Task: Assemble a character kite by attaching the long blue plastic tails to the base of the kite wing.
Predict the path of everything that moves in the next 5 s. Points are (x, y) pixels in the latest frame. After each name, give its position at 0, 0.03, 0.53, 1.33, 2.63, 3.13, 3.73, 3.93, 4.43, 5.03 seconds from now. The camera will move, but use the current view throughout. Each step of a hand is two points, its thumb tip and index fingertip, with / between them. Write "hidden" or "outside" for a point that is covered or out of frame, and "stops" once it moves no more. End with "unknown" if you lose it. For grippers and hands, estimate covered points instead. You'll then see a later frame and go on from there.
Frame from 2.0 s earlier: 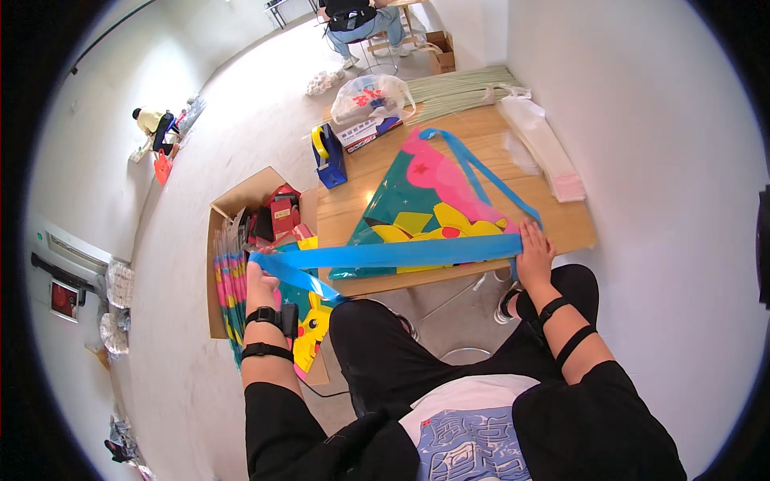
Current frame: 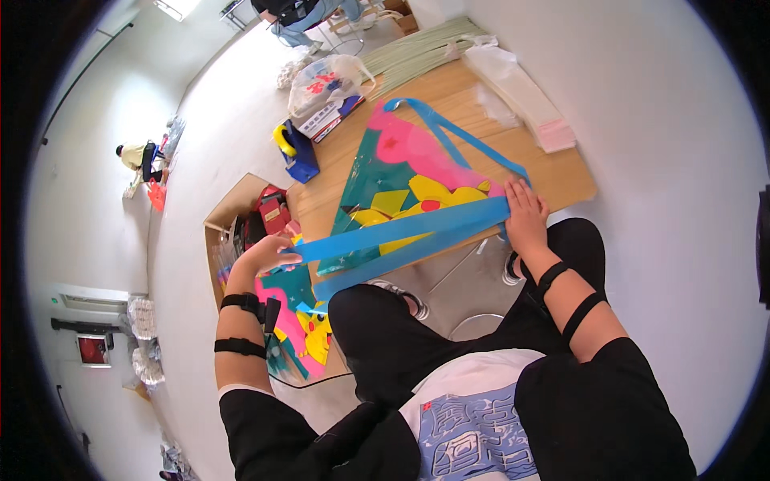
long blue plastic kite tail: (403, 228) (401, 230) (411, 251) (413, 249) (414, 231) stops
left hand: (306, 263)/(300, 259) (301, 267)/(295, 266) (326, 279)/(320, 272) (344, 284)/(337, 273) (326, 248)/(320, 242) (471, 219)/(462, 205) (467, 219)/(457, 213) stops
right hand: (513, 213)/(509, 183) (513, 213)/(509, 183) (514, 210)/(511, 182) (514, 210)/(511, 182) (515, 214)/(511, 184) (509, 212)/(509, 185) (507, 216)/(511, 190) (508, 215)/(510, 195) (519, 211)/(528, 189) (481, 241)/(485, 205)

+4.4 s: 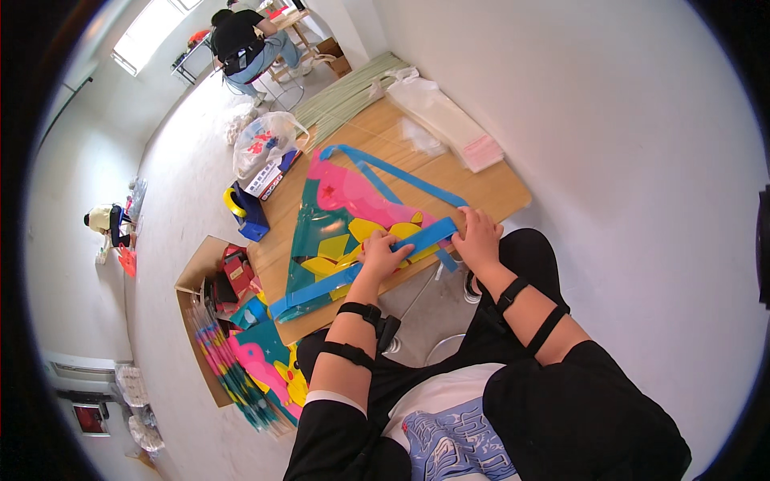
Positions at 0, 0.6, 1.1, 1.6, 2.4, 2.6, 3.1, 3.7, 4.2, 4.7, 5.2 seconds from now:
left hand: (412, 249)/(400, 245) (415, 252)/(404, 247) (404, 255)/(393, 252) (339, 284)/(331, 283) (339, 283)/(328, 281) (340, 285)/(329, 283) (339, 284)/(328, 284) (335, 287)/(323, 287) stops
right hand: (458, 234)/(463, 211) (426, 270)/(423, 235) (432, 267)/(437, 227) (448, 267)/(436, 227) (371, 263)/(364, 234) (372, 255)/(366, 227) (411, 227)/(409, 199) (420, 223)/(416, 197) (362, 277)/(359, 270) (359, 277)/(363, 272) (360, 280)/(364, 275)

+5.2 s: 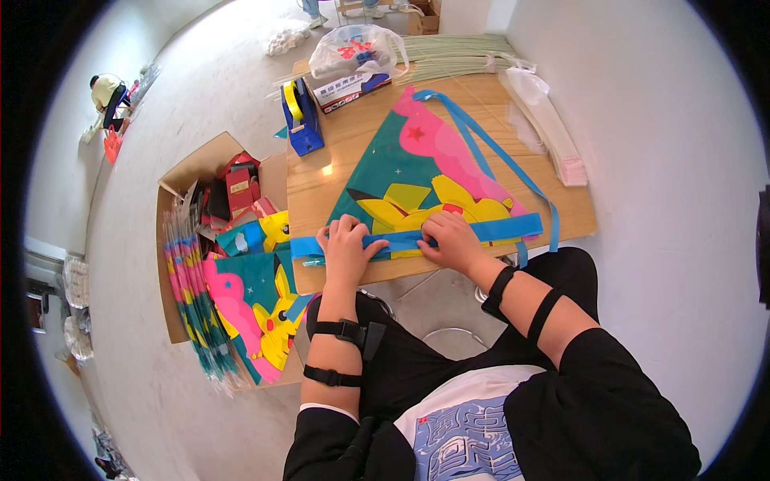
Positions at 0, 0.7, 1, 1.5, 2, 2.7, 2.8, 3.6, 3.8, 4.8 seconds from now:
long blue plastic kite tail: (407, 240) (406, 241) (407, 240) (403, 240) (402, 239) (409, 228) (411, 227) (403, 231) (377, 231) (489, 225)
left hand: (385, 244)/(366, 237) (381, 245)/(358, 236) (294, 237)/(277, 235) (338, 257)/(347, 254) (359, 254)/(369, 252) (404, 245)/(406, 232) (405, 246)/(405, 231) (413, 242)/(410, 216) (415, 243)/(412, 217) (406, 242)/(406, 210)
right hand: (424, 244)/(432, 240) (416, 245)/(429, 240) (416, 244)/(428, 239) (416, 244)/(430, 241) (415, 244)/(426, 239) (416, 244)/(425, 236) (416, 244)/(425, 236) (403, 245)/(405, 206) (383, 249)/(371, 203) (577, 199)/(569, 191)

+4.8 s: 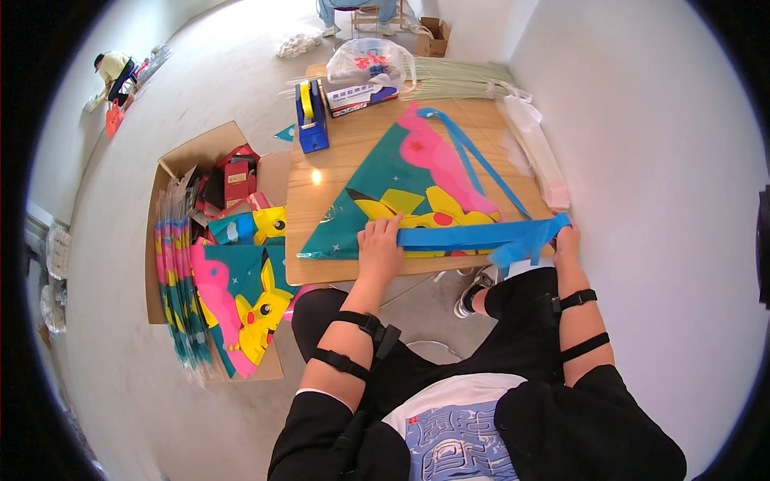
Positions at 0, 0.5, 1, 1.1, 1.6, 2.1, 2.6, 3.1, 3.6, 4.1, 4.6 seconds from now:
long blue plastic kite tail: (475, 237) (487, 243) (490, 240) (489, 241) (487, 247) (490, 243) (490, 242) (490, 242) (486, 238) stops
left hand: (396, 246)/(400, 215) (394, 247)/(409, 214) (408, 253)/(414, 227) (409, 247)/(411, 225) (405, 236)/(399, 232) (405, 242)/(396, 239) (401, 242)/(394, 239) (398, 242)/(391, 238) (391, 241)/(384, 237) (393, 242)/(384, 236) (395, 240)/(388, 229)
right hand: (559, 219)/(552, 213) (578, 227)/(565, 226) (583, 235)/(570, 230) (582, 236)/(569, 231) (579, 236)/(567, 232) (581, 239)/(570, 235) (578, 240)/(575, 243) (579, 243)/(578, 243) (576, 233)/(572, 236) stops

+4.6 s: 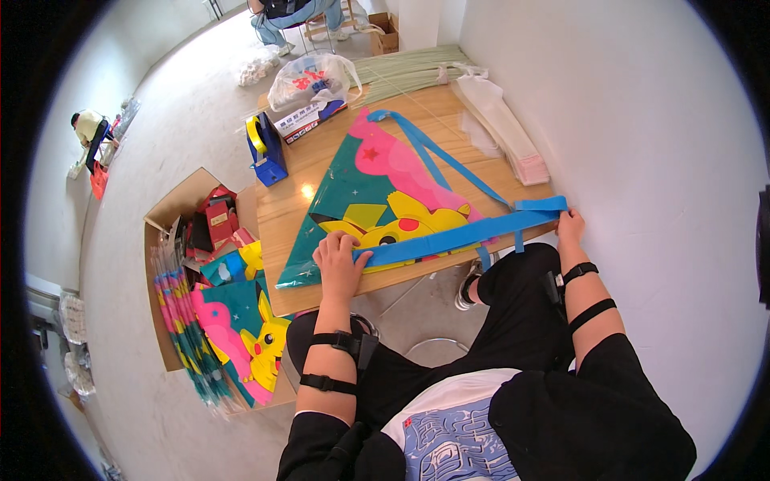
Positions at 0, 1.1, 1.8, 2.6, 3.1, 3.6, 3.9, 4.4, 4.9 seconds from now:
long blue plastic kite tail: (460, 236) (402, 240) (414, 257) (401, 252) (409, 241) stops
left hand: (368, 254)/(357, 245) (399, 254)/(392, 233) (380, 266)/(382, 267) (366, 255)/(361, 260) (351, 245)/(345, 250) (343, 253)/(331, 239) (384, 272)/(387, 223) (362, 264)/(371, 221) (362, 263)/(367, 229)
right hand: (561, 208)/(559, 209) (408, 235)/(387, 196) (426, 273)/(405, 221) (419, 252)/(401, 240) (463, 230)/(454, 217) (468, 229)/(466, 221) stops

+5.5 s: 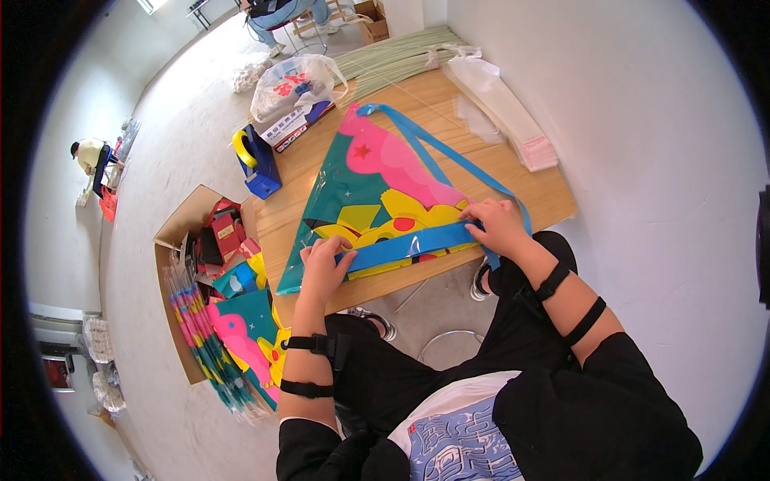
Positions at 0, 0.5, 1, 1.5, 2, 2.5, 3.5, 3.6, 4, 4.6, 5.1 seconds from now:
right hand: (468, 229)/(464, 220) (468, 230)/(465, 223) (470, 234)/(470, 220) (477, 229)/(483, 210) (484, 250)/(484, 219) (490, 260)/(493, 223) (483, 232)/(479, 212) (486, 233)/(480, 215) (491, 235)/(485, 223) (490, 239)/(482, 214) (491, 241)/(488, 216)

